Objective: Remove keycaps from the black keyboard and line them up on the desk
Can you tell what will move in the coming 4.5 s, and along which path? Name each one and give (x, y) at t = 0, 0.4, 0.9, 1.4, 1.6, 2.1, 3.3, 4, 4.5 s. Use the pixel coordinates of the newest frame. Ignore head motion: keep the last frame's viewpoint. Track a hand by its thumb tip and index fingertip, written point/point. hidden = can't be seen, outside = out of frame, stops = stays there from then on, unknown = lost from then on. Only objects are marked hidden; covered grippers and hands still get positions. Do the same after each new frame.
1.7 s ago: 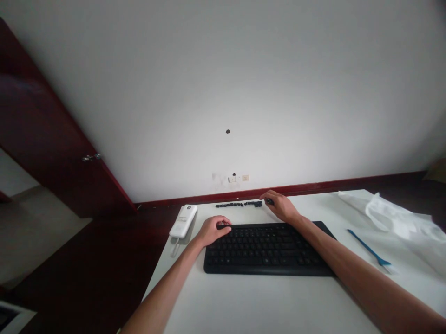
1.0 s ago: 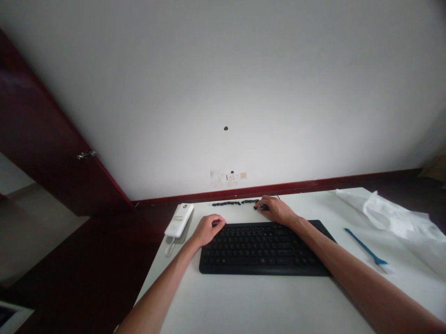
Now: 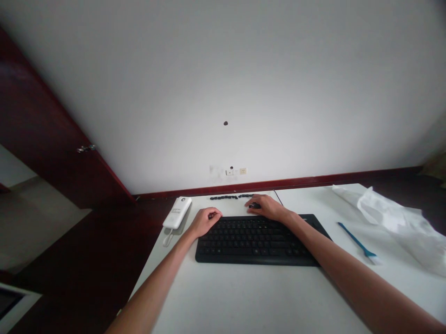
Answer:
black hand tool: (256, 205) (257, 204) (262, 205) (260, 204) (260, 204) (259, 205) (262, 212) (258, 217) (256, 220)
black keycap: (249, 208) (252, 207) (252, 209) (252, 211) (250, 210) (250, 209) (258, 219) hidden hidden
right hand: (249, 210)/(246, 207) (252, 209)/(249, 206) (257, 211)/(250, 205) (255, 210)/(252, 210) (255, 212)/(253, 210) (252, 212)/(250, 208) (264, 223)/(263, 223) (265, 224)/(264, 226) (263, 224)/(261, 223)

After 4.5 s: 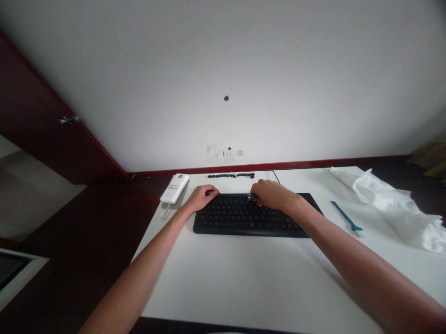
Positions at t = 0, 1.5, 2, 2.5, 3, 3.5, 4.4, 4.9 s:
black hand tool: (253, 197) (262, 177) (260, 181) (260, 183) (259, 184) (258, 182) (262, 181) (263, 179)
right hand: (260, 201)/(258, 200) (247, 180)/(264, 188) (244, 185)/(261, 191) (246, 188)/(263, 192) (246, 190)/(261, 194) (245, 185)/(260, 190) (260, 183)/(253, 176) (259, 181)/(255, 177)

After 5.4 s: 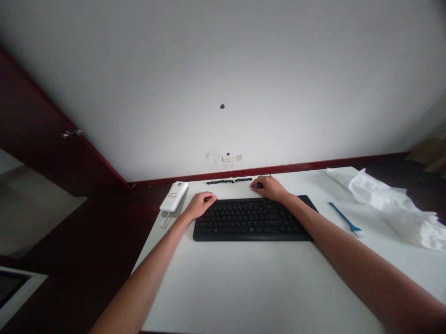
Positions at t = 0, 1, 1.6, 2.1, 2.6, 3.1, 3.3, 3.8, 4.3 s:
black hand tool: (260, 186) (261, 183) (266, 177) (272, 180) (266, 187) (262, 193) stops
black keycap: (252, 187) (253, 190) (254, 186) (262, 195) (261, 199) (260, 201) hidden hidden hidden
right hand: (253, 188)/(251, 186) (253, 185)/(252, 186) (255, 187)/(252, 184) (265, 199)/(257, 194) unknown

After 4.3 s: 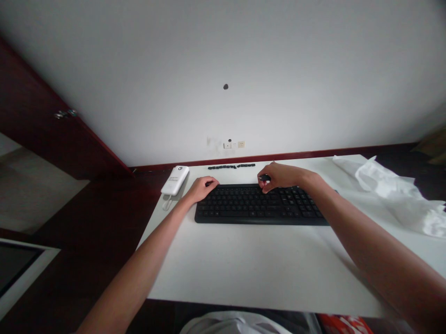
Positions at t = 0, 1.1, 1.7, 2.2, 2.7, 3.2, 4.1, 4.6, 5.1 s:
black hand tool: (266, 178) (263, 183) (266, 178) (262, 182) (260, 185) (262, 184) (271, 163) (267, 169) (265, 171)
right hand: (265, 191)/(265, 189) (267, 194)/(265, 192) (266, 192)/(263, 189) (265, 192)/(263, 191) (264, 192)/(264, 192) (266, 193)/(263, 192) (258, 167)/(272, 172) (256, 177)/(270, 178) (255, 179)/(270, 180)

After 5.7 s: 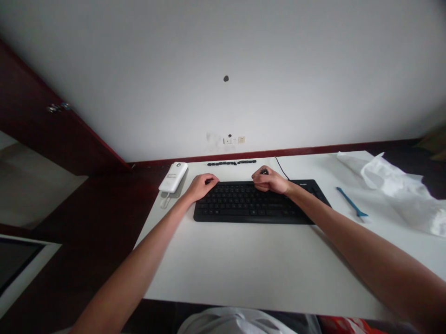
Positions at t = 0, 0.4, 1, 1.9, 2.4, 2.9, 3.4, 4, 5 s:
black hand tool: (264, 173) (263, 172) (284, 172) (277, 171) (274, 173) (269, 177) (271, 174) (274, 174) (268, 176)
right hand: (253, 181)/(268, 182) (251, 181)/(267, 182) (279, 177)/(278, 175) (272, 180)/(270, 174) (269, 182)/(266, 177) (265, 186)/(264, 182) (266, 183)/(265, 179) (272, 180)/(267, 174) (269, 183)/(264, 182)

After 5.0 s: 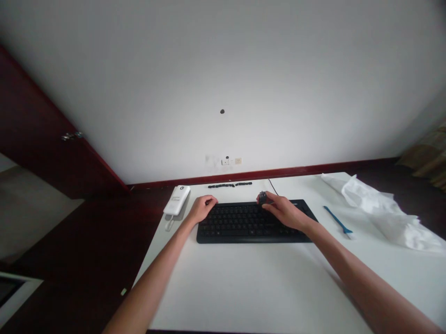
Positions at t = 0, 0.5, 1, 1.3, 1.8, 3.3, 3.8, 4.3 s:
black keyboard: (259, 222) (258, 222) (257, 222) (258, 223) (280, 226) stops
black hand tool: (262, 198) (264, 199) (269, 191) (264, 196) (270, 192) (268, 196) stops
black keycap: hidden hidden hidden hidden hidden (213, 198) (217, 207) (218, 208)
left hand: (216, 199)/(218, 204) (204, 203)/(206, 203) (202, 203)/(202, 212) (201, 204)/(203, 210) (218, 209)/(220, 206) (212, 200)/(213, 198) (218, 209)/(218, 208) (219, 210)/(220, 208)
right hand: (263, 204)/(259, 203) (261, 204)/(261, 205) (267, 196)/(271, 201) (264, 199)/(267, 204) (271, 195)/(273, 200) (268, 197)/(269, 201) stops

